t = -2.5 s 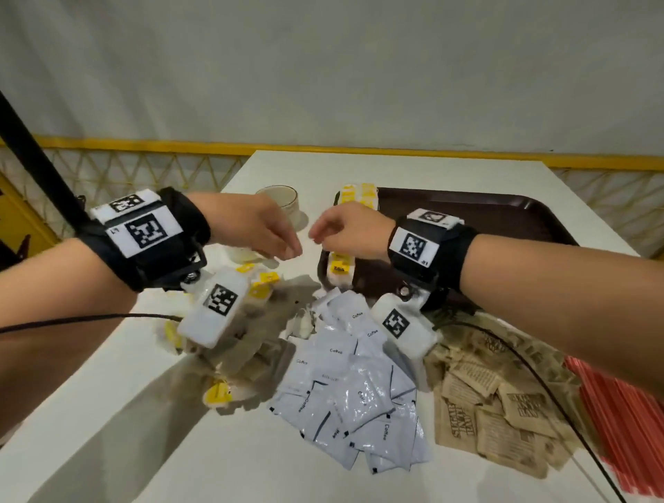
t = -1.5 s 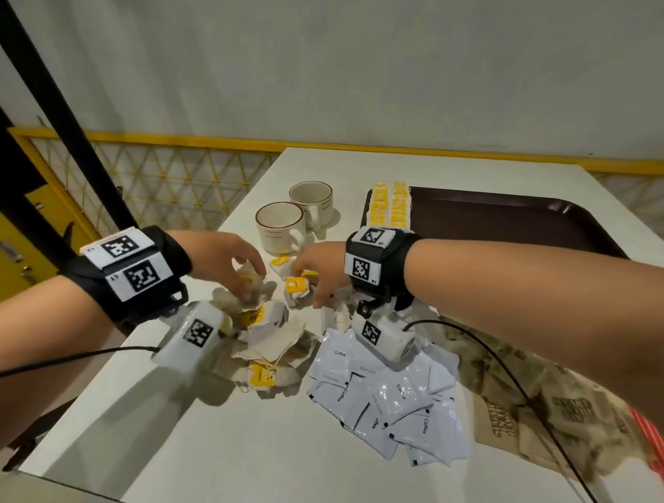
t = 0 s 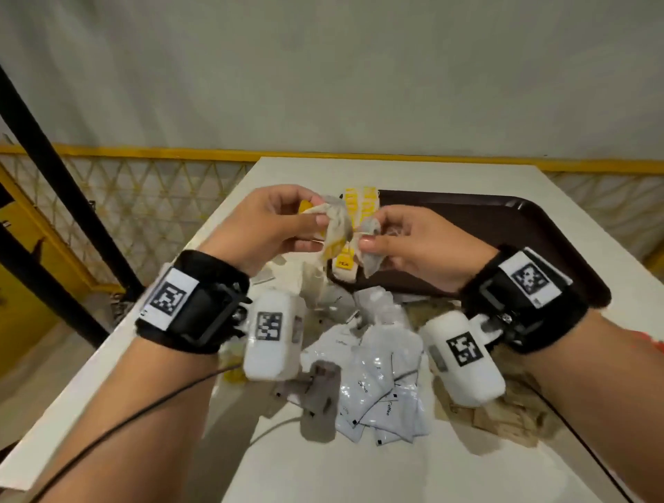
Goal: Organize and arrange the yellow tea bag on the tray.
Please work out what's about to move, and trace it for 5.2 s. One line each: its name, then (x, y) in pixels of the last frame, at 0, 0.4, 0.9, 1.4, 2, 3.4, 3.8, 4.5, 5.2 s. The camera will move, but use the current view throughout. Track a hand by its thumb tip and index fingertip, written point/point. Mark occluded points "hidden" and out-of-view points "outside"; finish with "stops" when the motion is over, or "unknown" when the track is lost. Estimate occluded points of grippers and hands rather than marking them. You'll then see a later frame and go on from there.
tea bag with yellow tag: (330, 220) (412, 261) (405, 278) (387, 285) (394, 283) (392, 295) (398, 292) (403, 262) (376, 252)
tea bag with yellow tag: (366, 241) (429, 288) (441, 309) (430, 301) (453, 279) (407, 293) (410, 291) (418, 290) (385, 263)
tea bag with yellow tag: hidden hidden hidden hidden (447, 326) (445, 327) (443, 324) (425, 330) (420, 330)
tea bag with yellow tag: hidden hidden hidden (446, 338) (438, 350) stops
left hand: (328, 222)/(325, 212) (424, 268)/(427, 262) (400, 284)/(408, 276) (386, 265)/(397, 264) (390, 269)/(394, 265) (396, 278)/(404, 274) (409, 287)/(409, 274) (397, 265)/(396, 262) (381, 257)/(374, 245)
right hand: (358, 245)/(364, 238) (426, 257)/(410, 253) (430, 290)/(425, 281) (440, 284)/(436, 278) (456, 264)/(456, 246) (418, 289)/(416, 268) (418, 281)/(419, 257) (426, 290)/(422, 266) (397, 304)/(412, 285)

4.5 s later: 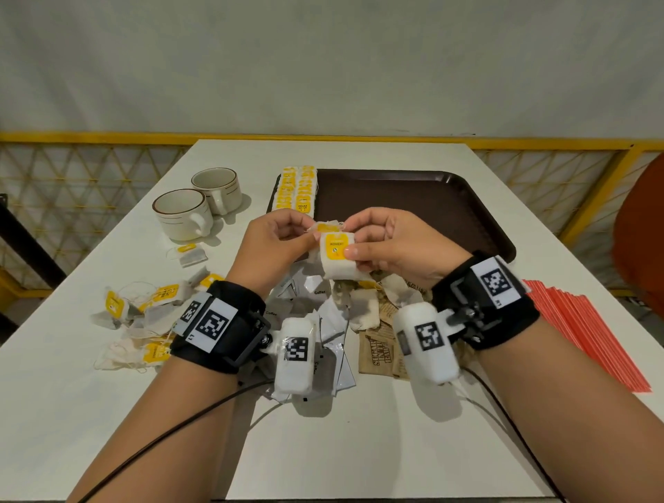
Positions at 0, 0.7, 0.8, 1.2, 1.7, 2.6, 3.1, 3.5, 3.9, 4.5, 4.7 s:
tea bag with yellow tag: (325, 229) (300, 222) (300, 223) (296, 203) hidden hidden hidden hidden hidden hidden hidden
tea bag with yellow tag: (338, 255) (309, 233) (308, 233) (300, 209) hidden hidden hidden hidden hidden hidden hidden
tea bag with yellow tag: (345, 291) (343, 293) (342, 278) (339, 224) (307, 228) (307, 241) stops
left hand: (320, 233)/(317, 230) (305, 226)/(297, 215) (303, 225)/(296, 215) (298, 200)/(295, 193) (303, 212)/(304, 209) (300, 202)/(303, 198) (296, 194)/(295, 197) (301, 207)/(300, 208) (300, 205)/(297, 205) (295, 197)/(286, 200) (294, 204)/(288, 204)
right hand: (344, 254)/(341, 232) (320, 270)/(336, 252) (311, 293)/(330, 266) (340, 223)/(338, 216) (313, 228)/(310, 221) (321, 217)/(317, 208) (318, 217)/(318, 205) (313, 215)/(316, 202) (306, 229)/(313, 218) stops

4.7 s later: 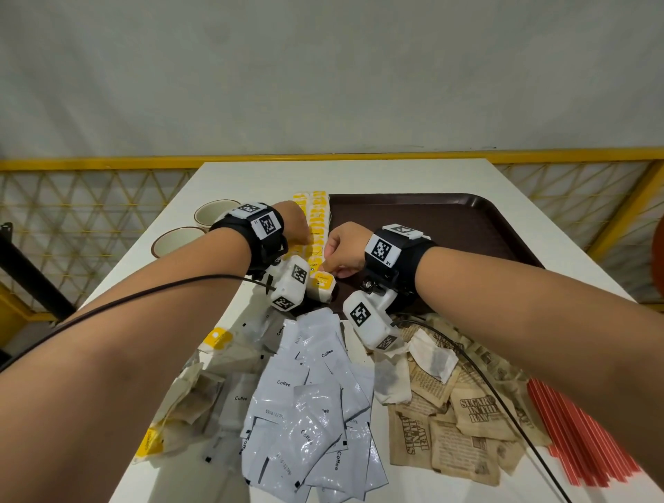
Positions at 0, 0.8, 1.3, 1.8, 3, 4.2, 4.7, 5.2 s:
tea bag with yellow tag: (381, 347) (381, 347) (381, 347) (381, 347) (381, 347) (381, 347) (386, 337) (318, 273)
tea bag with yellow tag: (432, 355) (432, 355) (432, 355) (432, 355) (432, 355) (432, 355) (426, 332) (366, 270)
left hand: (306, 239)/(299, 238) (314, 243)/(309, 242) (314, 249)/(308, 246) (311, 252)/(307, 251) (314, 257)/(308, 255) (362, 316)/(371, 307) (389, 319)/(381, 325) (318, 264)/(313, 260)
right hand: (322, 272)/(329, 264) (324, 268)/(332, 254) (326, 260)/(332, 251) (323, 272)/(330, 251) (320, 283)/(323, 275) (410, 324)/(391, 314) (428, 337)/(428, 328) (360, 266)/(359, 258)

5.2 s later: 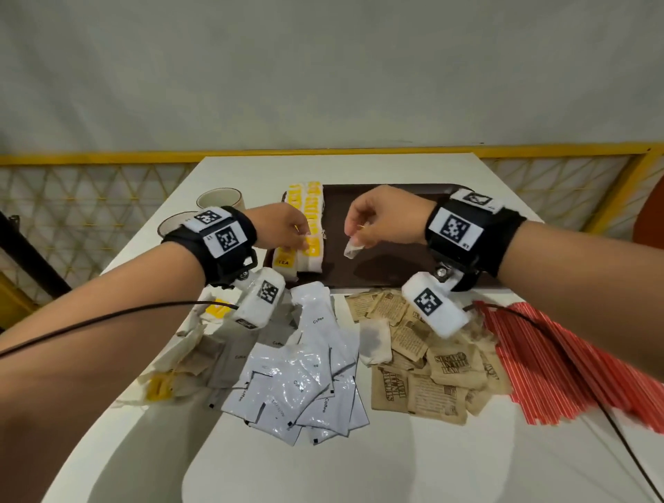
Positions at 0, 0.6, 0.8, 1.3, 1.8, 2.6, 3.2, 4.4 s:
tea bag with yellow tag: (310, 249) (311, 261) (310, 258) (287, 266) (286, 268) (284, 263) stops
tea bag with yellow tag: (354, 247) (343, 256) (343, 258) (312, 266) (308, 265) stops
left hand: (311, 243)/(307, 239) (309, 260)/(308, 251) (305, 253)/(308, 241) (293, 274)/(296, 268) (292, 267)/(293, 263) (283, 259)/(276, 251) (287, 269)/(275, 257) (244, 268)/(260, 264)
right hand: (348, 241)/(347, 234) (347, 256)/(332, 232) (343, 251)/(332, 241) (307, 258)/(303, 258) (311, 262)/(307, 251) (338, 262)/(328, 263) (327, 271)/(311, 278) (355, 300)/(346, 290)

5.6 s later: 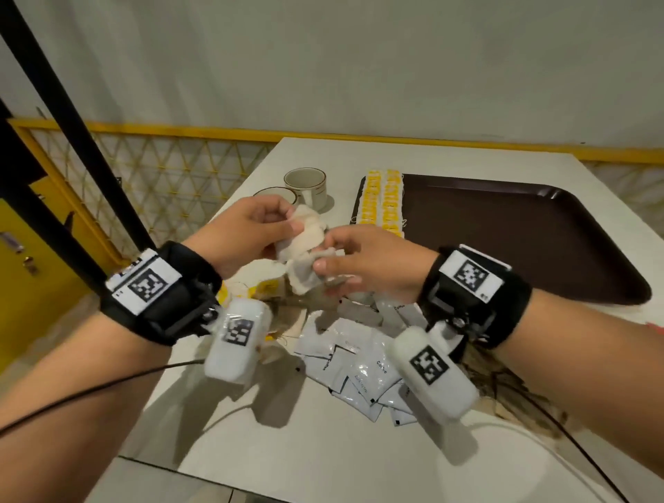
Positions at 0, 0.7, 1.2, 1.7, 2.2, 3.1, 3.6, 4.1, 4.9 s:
tea bag with yellow tag: hidden hidden hidden hidden hidden hidden hidden (458, 322) (450, 270)
tea bag with yellow tag: (302, 234) (406, 250) (400, 267) (413, 269) (416, 258) (402, 256) hidden hidden hidden
tea bag with yellow tag: (310, 269) (453, 260) (453, 267) (452, 262) (470, 250) (461, 267) (444, 286) (502, 241) (507, 240)
left hand: (301, 226)/(296, 224) (404, 246)/(410, 244) (414, 267)/(427, 257) (428, 247)/(447, 257) (433, 283)/(432, 248) (413, 274)/(430, 245) (430, 281)/(450, 238) (466, 344)/(460, 309) (449, 258)/(446, 269)
right hand: (313, 270)/(313, 265) (458, 264)/(466, 248) (460, 265)/(448, 259) (460, 263)/(450, 259) (480, 251)/(476, 242) (472, 263)/(464, 255) (452, 284)/(444, 272) (514, 240)/(508, 230) (519, 238)/(512, 225)

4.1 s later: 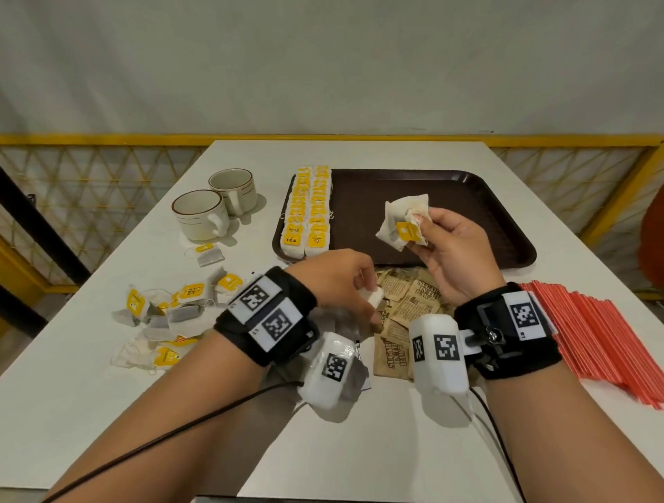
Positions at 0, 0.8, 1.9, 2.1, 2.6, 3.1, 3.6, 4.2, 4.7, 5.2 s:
tea bag with yellow tag: (371, 300) (360, 253) (336, 250) (339, 261) (342, 248) (336, 246) (334, 246) (339, 247) (358, 268) (349, 296)
tea bag with yellow tag: (404, 222) (408, 221) (370, 249) (376, 254) (390, 267) (382, 243) (388, 248) (372, 261) hidden hidden
left hand: (381, 319)/(375, 288) (361, 242)/(360, 253) (337, 248)/(335, 235) (327, 250)/(348, 259) (344, 244)/(340, 260) (335, 242)/(333, 259) (330, 239)/(338, 243) (332, 239)/(338, 246) (353, 265)/(360, 267) (358, 285)/(363, 285)
right hand: (414, 220)/(407, 211) (417, 217)/(410, 206) (378, 247)/(374, 237) (380, 253)/(374, 240) (383, 253)/(394, 239) (376, 269)/(381, 240) (387, 233)/(385, 228) (375, 254)/(368, 244) (382, 244)/(362, 224) (358, 282)/(354, 270)

